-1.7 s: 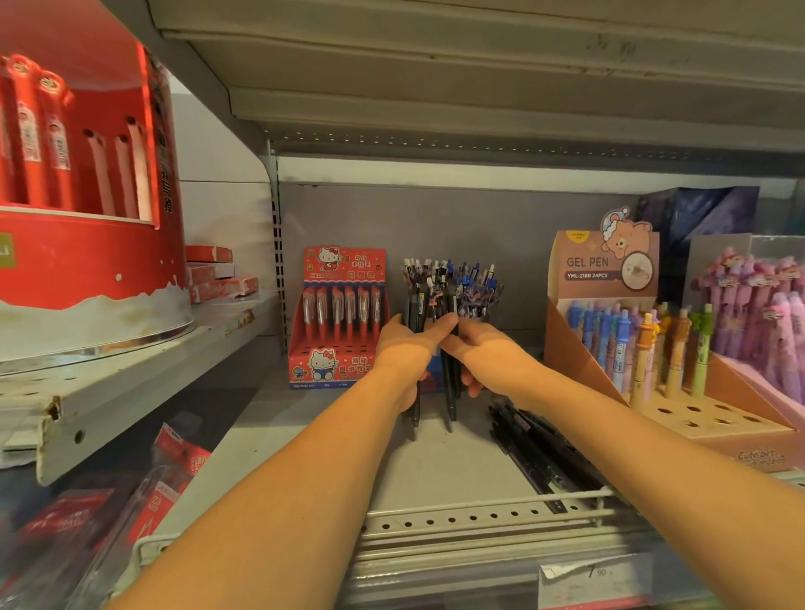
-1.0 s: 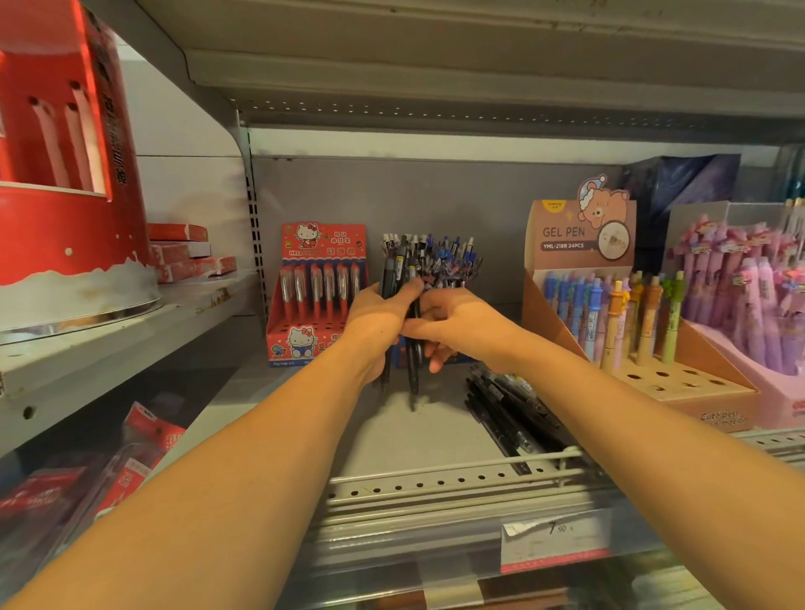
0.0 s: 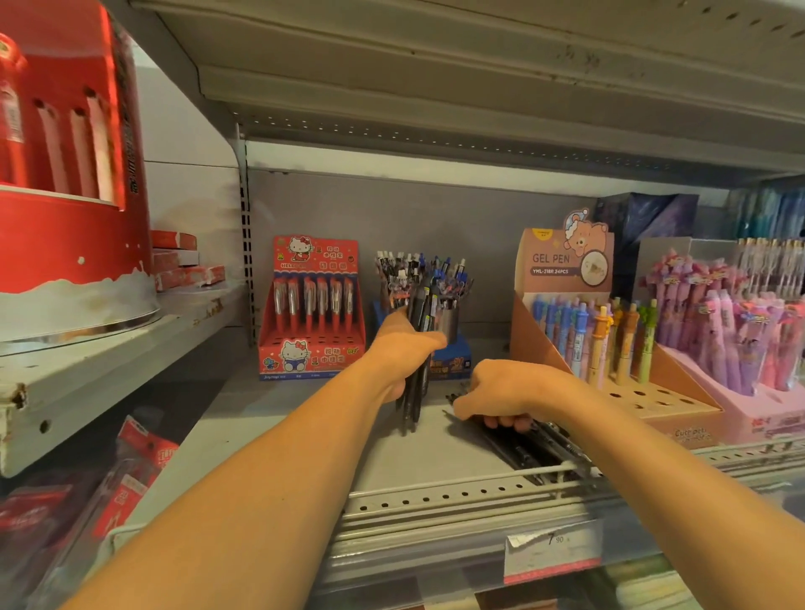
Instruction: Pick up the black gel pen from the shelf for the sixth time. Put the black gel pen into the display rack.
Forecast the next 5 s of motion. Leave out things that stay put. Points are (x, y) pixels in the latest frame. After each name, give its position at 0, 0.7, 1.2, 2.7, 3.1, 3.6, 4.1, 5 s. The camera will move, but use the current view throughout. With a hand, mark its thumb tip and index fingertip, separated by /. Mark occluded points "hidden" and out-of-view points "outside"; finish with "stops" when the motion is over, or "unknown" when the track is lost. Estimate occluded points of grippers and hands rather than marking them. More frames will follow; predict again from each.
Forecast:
bunch of black gel pens: (415, 355) (400, 353) (145, 208) hidden hidden hidden hidden hidden
black gel pen: (493, 436) (461, 342) (290, 203) hidden hidden hidden hidden hidden
left hand: (441, 339)/(424, 320) (433, 323)/(421, 342) (176, 156)/(179, 206) unknown
right hand: (461, 405)/(483, 413) (455, 336)/(458, 349) (248, 215)/(252, 216) unknown

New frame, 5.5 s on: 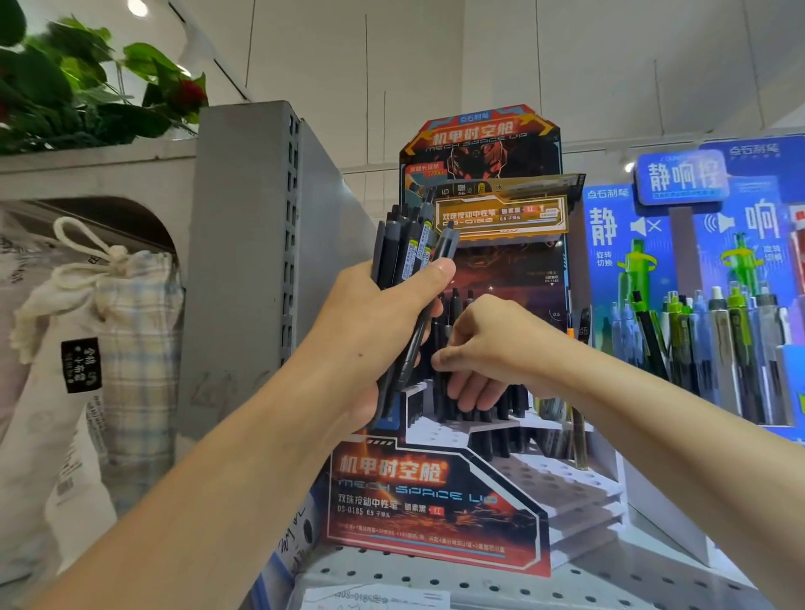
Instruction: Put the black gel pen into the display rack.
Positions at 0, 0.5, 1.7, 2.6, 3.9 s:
bunch of black gel pens: (400, 296) (408, 313) (417, 308) (415, 307) (393, 313)
black gel pen: (424, 314) (436, 332) (470, 354) (465, 377) hidden
left hand: (446, 257)/(446, 283) (450, 279)/(457, 301) (460, 267)/(458, 281) (450, 264)/(456, 265) (431, 270)/(436, 281)
right hand: (434, 358)/(453, 372) (453, 285)/(454, 313) (465, 310)/(469, 322) (452, 327)/(468, 356) (462, 270)/(451, 281)

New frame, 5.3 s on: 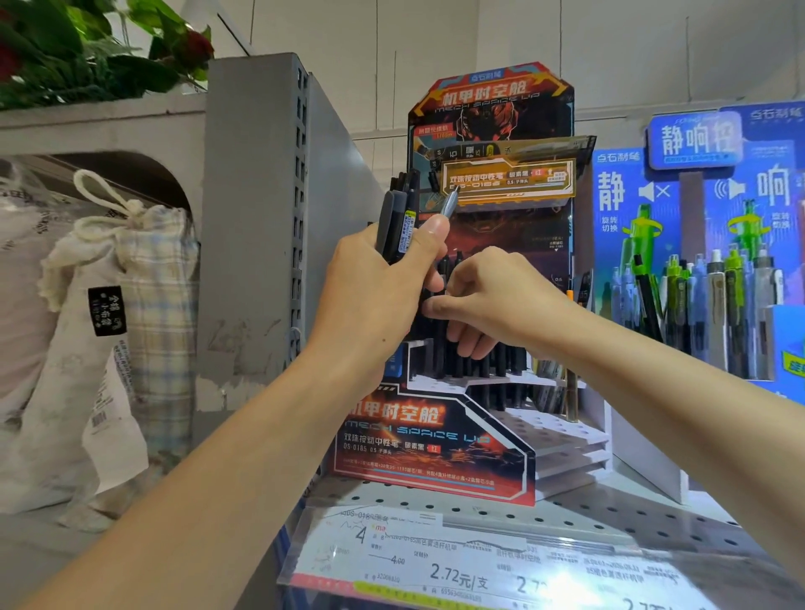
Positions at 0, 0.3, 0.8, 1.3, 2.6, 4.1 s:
black gel pen: hidden hidden (429, 295) (487, 270) (458, 329) hidden
black gel pen: hidden hidden hidden hidden (419, 291) (453, 311)
left hand: (434, 213)/(441, 246) (428, 215)/(435, 243) (440, 224)/(454, 261) (427, 218)/(413, 231) (412, 215)/(427, 229) (404, 216)/(415, 222)
right hand: (424, 304)/(452, 321) (422, 310)/(452, 332) (449, 250)/(439, 267) (495, 230)/(479, 243) (454, 308)/(462, 320) (460, 267)/(463, 276)

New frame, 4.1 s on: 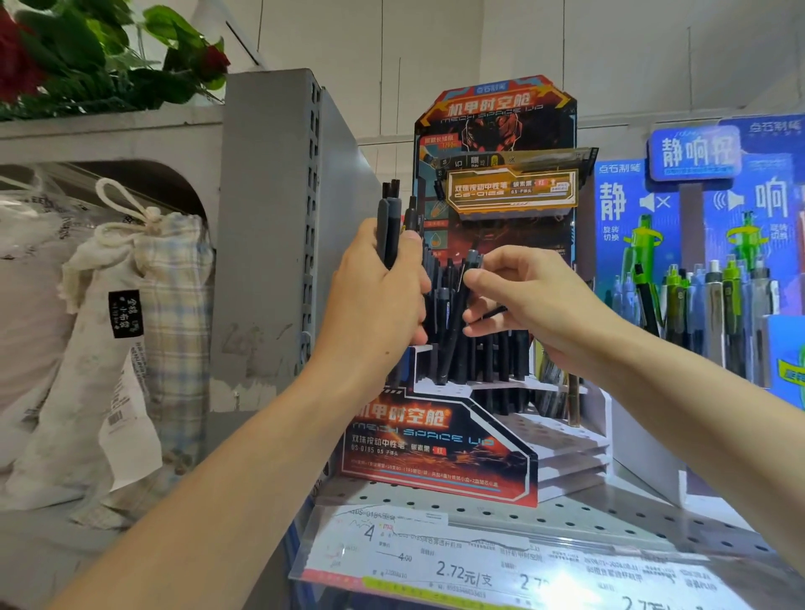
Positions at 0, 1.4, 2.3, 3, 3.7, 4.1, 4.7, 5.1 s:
bunch of black gel pens: (392, 270) (398, 269) (397, 272) (412, 282) (403, 283) (392, 275) (414, 309) (418, 314)
black gel pen: (458, 317) (447, 328) (446, 333) hidden hidden hidden hidden hidden
black gel pen: hidden hidden hidden (482, 287) (465, 318) (463, 329) hidden hidden
left hand: (412, 226)/(423, 231) (420, 231)/(431, 233) (420, 238)/(430, 249) (437, 251)/(437, 258) (432, 226)/(446, 250) (421, 218)/(444, 243) (458, 232)/(471, 264) (463, 235)/(482, 286)
right hand: (465, 275)/(467, 283) (445, 303)/(458, 321) (438, 311)/(457, 331) (496, 241)/(484, 244) (467, 287)/(472, 289) (462, 313)/(470, 326) (448, 282)/(432, 294) (450, 285)/(439, 294)

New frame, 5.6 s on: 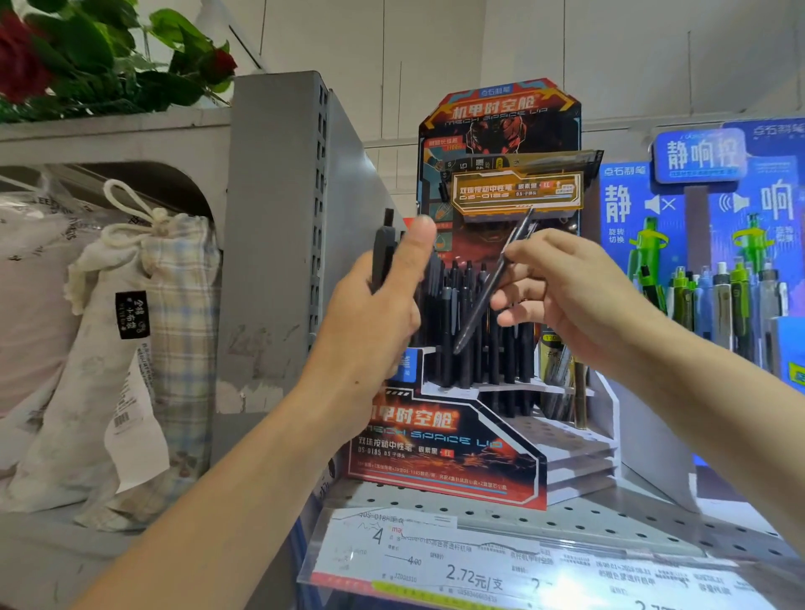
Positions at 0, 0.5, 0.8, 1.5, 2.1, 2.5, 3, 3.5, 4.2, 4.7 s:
black gel pen: (493, 282) (465, 313) (451, 333) hidden hidden hidden hidden hidden hidden hidden
black gel pen: hidden (394, 253) (401, 257) (419, 263) (499, 281) (483, 331) (470, 331) (455, 346) (465, 349) (465, 349)
left hand: (412, 219)/(428, 277) (398, 248)/(416, 261) (408, 242)/(426, 249) (424, 271)/(444, 276) (493, 387)/(494, 400) (526, 506)/(529, 504) (531, 516)/(532, 518) (531, 520)/(528, 528) (527, 519)/(524, 525) (581, 451)/(579, 478)
right hand: (504, 251)/(508, 260) (470, 281)/(479, 292) (453, 308)/(466, 323) (459, 286)/(462, 305) (513, 233)/(502, 251) (494, 270)/(503, 295) (478, 267)/(480, 288) (457, 318)/(475, 328) (456, 322)/(473, 338) (507, 305)/(528, 321)

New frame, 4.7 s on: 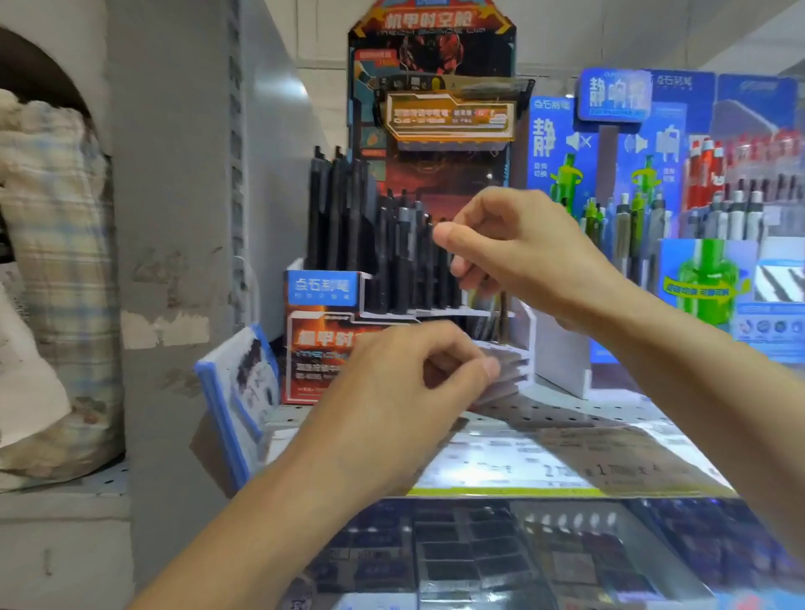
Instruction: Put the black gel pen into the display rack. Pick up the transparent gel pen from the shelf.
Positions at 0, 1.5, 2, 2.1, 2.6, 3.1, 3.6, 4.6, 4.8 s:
left hand: (507, 352)/(504, 375) outside outside outside outside outside outside outside outside
right hand: (443, 226)/(461, 244) outside outside outside outside outside outside outside outside

